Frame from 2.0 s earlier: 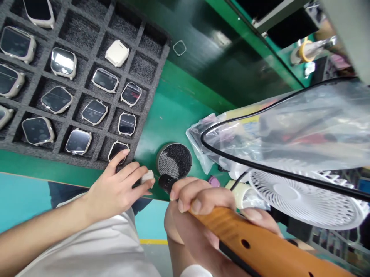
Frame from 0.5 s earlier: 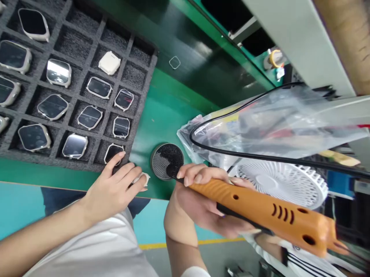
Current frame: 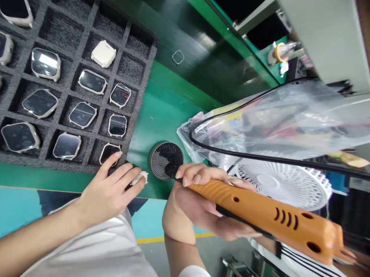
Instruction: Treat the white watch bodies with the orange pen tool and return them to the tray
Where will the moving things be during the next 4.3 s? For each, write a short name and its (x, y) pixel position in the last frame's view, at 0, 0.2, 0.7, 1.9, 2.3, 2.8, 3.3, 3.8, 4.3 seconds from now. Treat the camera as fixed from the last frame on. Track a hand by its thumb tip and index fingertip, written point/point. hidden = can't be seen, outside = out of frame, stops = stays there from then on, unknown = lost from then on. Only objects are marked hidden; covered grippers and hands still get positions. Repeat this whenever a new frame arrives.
orange pen tool: (256, 209) (254, 211) (240, 237) (234, 227) (256, 215) (252, 212) (260, 242) (233, 234) (230, 234)
right hand: (255, 228)/(235, 183) (256, 235)/(236, 184) outside/(229, 206) outside/(215, 199) (250, 231)/(234, 183) (253, 233)/(233, 182) outside/(250, 206) outside/(220, 204) outside/(219, 208)

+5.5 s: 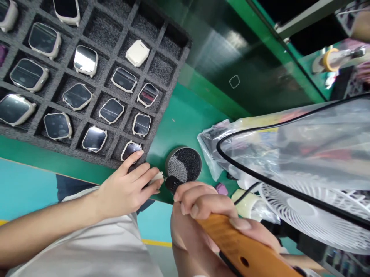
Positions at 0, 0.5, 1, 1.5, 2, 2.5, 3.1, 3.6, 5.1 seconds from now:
orange pen tool: (250, 254) (276, 267) outside outside (338, 266) (299, 238) (315, 260) (292, 270) (251, 255)
white watch body: (157, 178) (154, 178) hidden hidden hidden (102, 31) stops
white watch body: (138, 53) (138, 53) (138, 53) (138, 53) (150, 51) (151, 172) (153, 173) (154, 177) (155, 176)
left hand: (155, 189)/(161, 180) (156, 188)/(163, 180) (109, 72)/(119, 69) (128, 49)/(125, 41) (154, 70)/(152, 44) (149, 182)/(159, 177) (147, 182)/(161, 177) (147, 186)/(161, 179) (149, 185)/(159, 178)
right hand: (242, 252)/(240, 226) outside/(251, 226) unknown

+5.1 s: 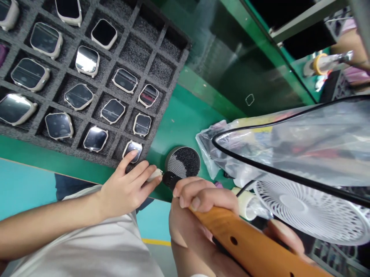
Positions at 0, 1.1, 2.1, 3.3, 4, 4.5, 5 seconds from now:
orange pen tool: (249, 246) (290, 229) (275, 259) (309, 255) (287, 230) (287, 269) (261, 252)
right hand: outside/(278, 235) (303, 265)/(284, 202) outside/(276, 234) outside/(299, 221) (310, 270)/(276, 201) outside/(290, 241) outside/(262, 226)

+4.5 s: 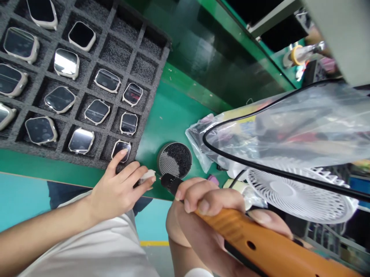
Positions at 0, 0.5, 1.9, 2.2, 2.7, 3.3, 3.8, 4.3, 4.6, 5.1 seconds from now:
orange pen tool: (265, 248) (241, 235) (266, 216) (264, 215) (258, 241) (237, 236) (238, 251) (267, 235) (274, 242) (278, 234)
white watch body: (147, 177) (147, 177) (149, 176) (148, 177) (148, 177) (148, 176) (148, 177) (133, 112) (120, 52) (116, 53)
left hand: (147, 186)/(153, 179) (146, 185)/(153, 179) (143, 188)/(154, 177) (146, 188)/(154, 180) (150, 189)/(154, 179) (149, 188)/(155, 178) (146, 186)/(152, 178) (107, 114)/(127, 99) (121, 58)/(129, 48) outside
right hand: outside/(263, 220) outside/(239, 209) (286, 246)/(254, 185) (289, 252)/(256, 187) outside/(251, 213) outside/(234, 215) outside/(223, 210) outside/(260, 207) outside/(262, 212) outside/(263, 202)

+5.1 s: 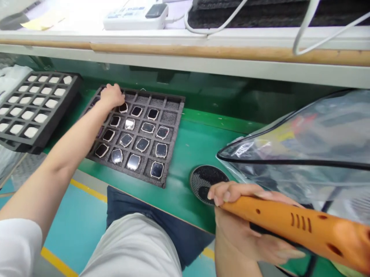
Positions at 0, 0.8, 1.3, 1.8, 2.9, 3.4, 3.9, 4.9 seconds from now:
orange pen tool: (276, 216) (271, 202) (266, 203) (284, 223) (232, 212) (274, 211) (265, 201) (260, 219)
white watch body: hidden hidden (177, 184) (179, 192) (176, 189) (179, 190) stops
left hand: (128, 93)/(122, 86) (177, 180)/(186, 178) (175, 195)/(181, 191) (180, 206)/(187, 199) (178, 200)/(185, 196) (176, 204)/(187, 196) (177, 207)/(186, 196) (183, 208)/(187, 201)
right hand: (300, 255)/(260, 193) (281, 229)/(262, 184) (275, 227)/(258, 185) (320, 260)/(260, 192) (274, 260)/(219, 187) (300, 239)/(246, 185) (278, 225)/(247, 182) outside/(238, 191)

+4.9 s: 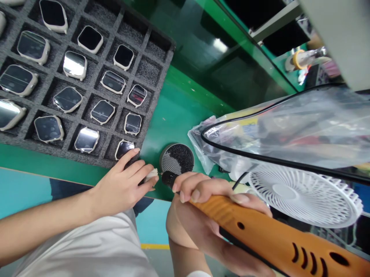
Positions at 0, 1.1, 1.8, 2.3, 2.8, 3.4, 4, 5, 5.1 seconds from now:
orange pen tool: (260, 233) (272, 220) (279, 232) (263, 243) (246, 238) (277, 247) (265, 218) (256, 237) (256, 241)
right hand: outside/(243, 199) (296, 265)/(255, 191) (310, 276)/(251, 192) outside/(240, 205) outside/(231, 204) outside/(248, 203) (276, 250)/(243, 186) outside/(237, 204) outside/(238, 206)

